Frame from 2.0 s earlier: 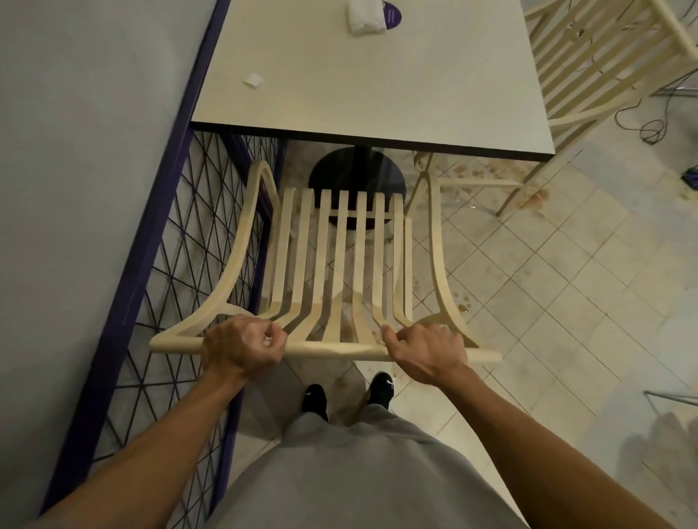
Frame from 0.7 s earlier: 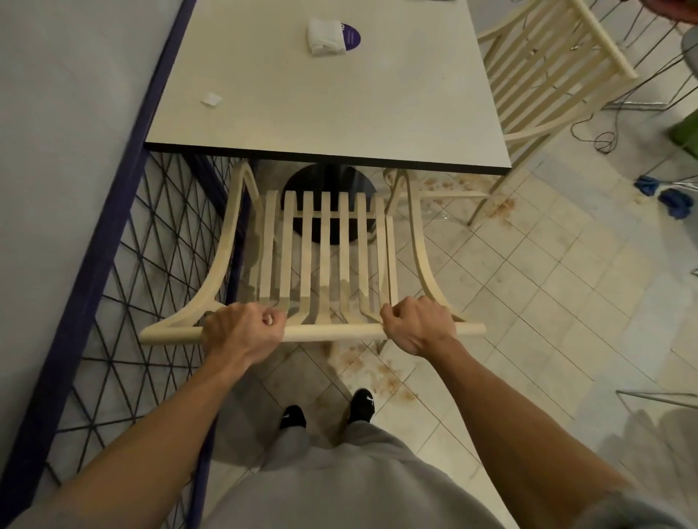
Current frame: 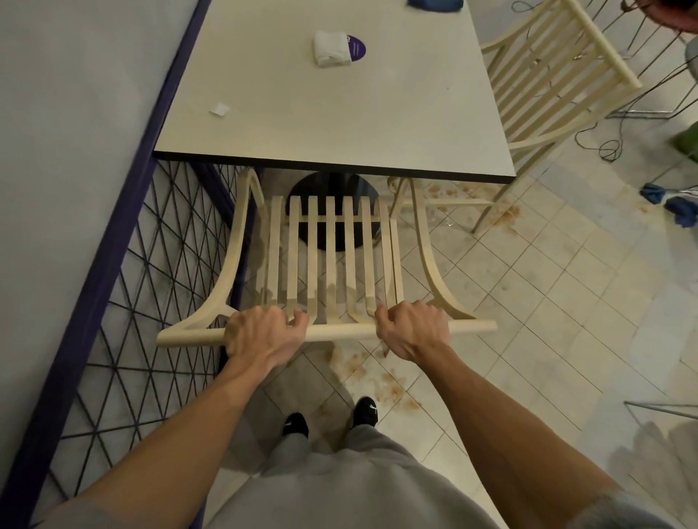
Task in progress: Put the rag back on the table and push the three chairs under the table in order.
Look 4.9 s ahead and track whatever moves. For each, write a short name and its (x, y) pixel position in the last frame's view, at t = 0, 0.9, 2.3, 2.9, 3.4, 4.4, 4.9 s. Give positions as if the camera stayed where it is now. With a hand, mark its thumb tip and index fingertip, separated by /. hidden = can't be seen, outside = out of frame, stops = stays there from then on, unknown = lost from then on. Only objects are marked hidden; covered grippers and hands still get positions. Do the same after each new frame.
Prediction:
cream slatted armchair: (327, 289) (325, 293) (565, 135) stops
cream slatted armchair: (540, 104) (540, 104) (540, 104) (540, 104) (540, 104) (534, 83) (527, 82)
left hand: (303, 308)/(278, 340) (297, 300)/(281, 323) (604, 176)/(579, 164) (624, 113)/(597, 107) (647, 75)/(614, 82) (593, 57)/(590, 71) (595, 60)/(601, 77)
right hand: (381, 303)/(396, 333) (374, 309)/(382, 324) (658, 187)/(645, 176) (653, 108)/(639, 100) (675, 63)/(656, 58) (574, 22)/(568, 35) (571, 22)/(555, 32)

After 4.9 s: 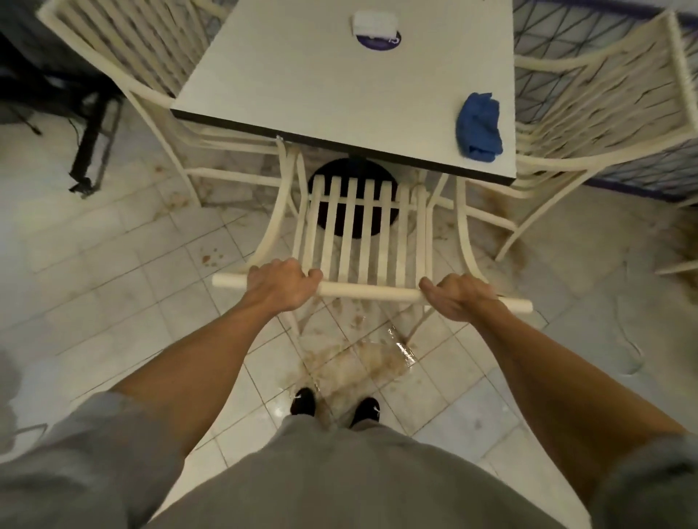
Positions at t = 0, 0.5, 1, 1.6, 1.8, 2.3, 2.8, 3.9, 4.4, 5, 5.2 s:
cream slatted armchair: (363, 256) (349, 276) (335, 293) (327, 282) (328, 281) (327, 281) (326, 281) (324, 281) (328, 294) stops
left hand: (315, 268)/(296, 289) (284, 294)/(266, 318) (256, 314)/(241, 341) (239, 296)/(224, 320) (240, 294)/(226, 316) (236, 291)/(222, 312) (235, 290)/(224, 307) (229, 291)/(217, 307) (334, 270)/(334, 255) (548, 235)/(533, 213) (570, 224)/(551, 206)
right hand: (420, 278)/(441, 299) (393, 307)/(412, 332) (372, 321)/(395, 349) (359, 304)/(381, 337) (360, 302)/(381, 336) (352, 307)/(377, 337) (348, 310)/(373, 330) (346, 311)/(363, 339) (415, 278)/(412, 271) (618, 251)/(606, 237) (651, 219)/(638, 211)

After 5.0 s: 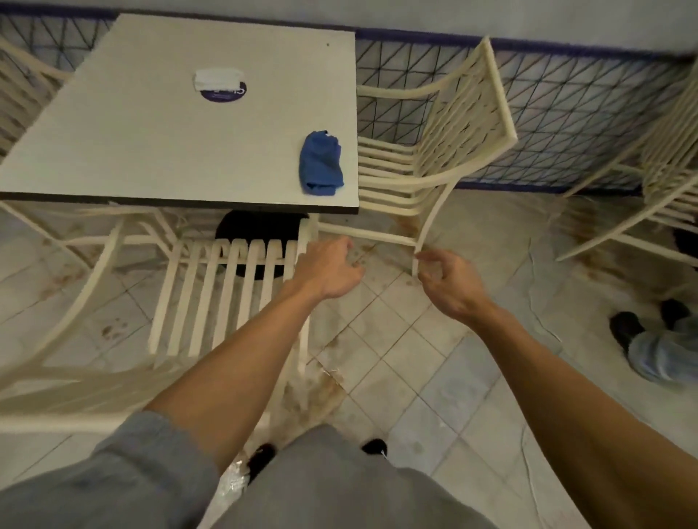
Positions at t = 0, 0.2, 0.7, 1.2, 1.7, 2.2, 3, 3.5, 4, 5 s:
cream slatted armchair: (428, 158) (428, 158) (428, 158) (430, 141) (429, 146) (423, 154) (436, 165) (435, 174) (437, 181) (442, 174)
left hand: (362, 264)/(352, 243) (388, 248)/(375, 232) (415, 184)/(401, 176) (412, 162)/(408, 170) (406, 172)/(402, 187) (405, 186)/(403, 190) (419, 206)/(420, 207) (406, 206)/(409, 207) (414, 210)/(411, 214) (416, 205)/(417, 211)
right hand: (421, 270)/(415, 256) (449, 233)/(443, 226) (463, 163)/(452, 162) (477, 103)/(470, 104) (462, 148)/(456, 149) (471, 164)/(462, 166) (490, 186)/(477, 184) (460, 191)/(454, 194) (465, 192)/(463, 200) (472, 191)/(470, 195)

